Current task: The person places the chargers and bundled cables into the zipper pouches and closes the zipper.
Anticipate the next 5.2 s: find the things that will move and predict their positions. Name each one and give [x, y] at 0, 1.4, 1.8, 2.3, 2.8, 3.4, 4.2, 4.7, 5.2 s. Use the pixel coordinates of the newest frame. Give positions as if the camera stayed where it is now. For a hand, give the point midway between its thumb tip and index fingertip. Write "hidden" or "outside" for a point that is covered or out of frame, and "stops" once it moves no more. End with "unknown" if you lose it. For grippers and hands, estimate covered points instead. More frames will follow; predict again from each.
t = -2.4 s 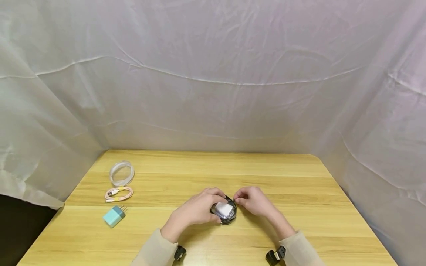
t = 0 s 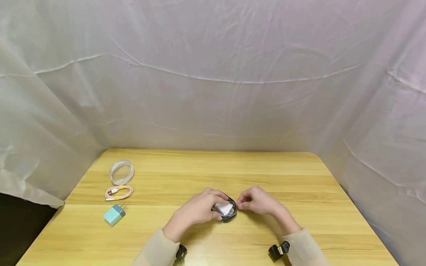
right hand: [239, 207] [236, 201] [237, 203] [238, 204] [236, 199] [237, 202] [239, 204] [236, 198] [236, 200]

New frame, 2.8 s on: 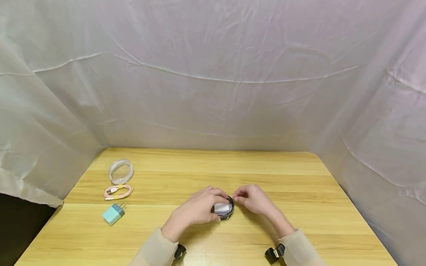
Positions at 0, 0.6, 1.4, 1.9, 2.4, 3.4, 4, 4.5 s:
right hand: [235, 199] [236, 202] [238, 204] [235, 198] [236, 200] [237, 205] [237, 209] [237, 212]

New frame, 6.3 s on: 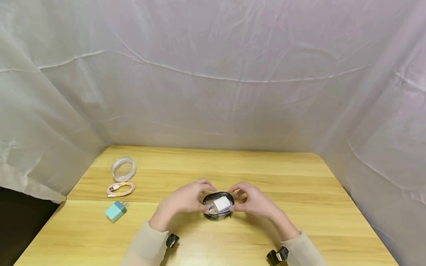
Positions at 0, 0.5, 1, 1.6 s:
black-rimmed clear zipper pouch with white charger and cable: [218, 205] [220, 206] [235, 179] [243, 164]
left hand: [214, 202] [215, 207] [229, 177] [239, 165]
right hand: [230, 202] [227, 202] [243, 177] [250, 162]

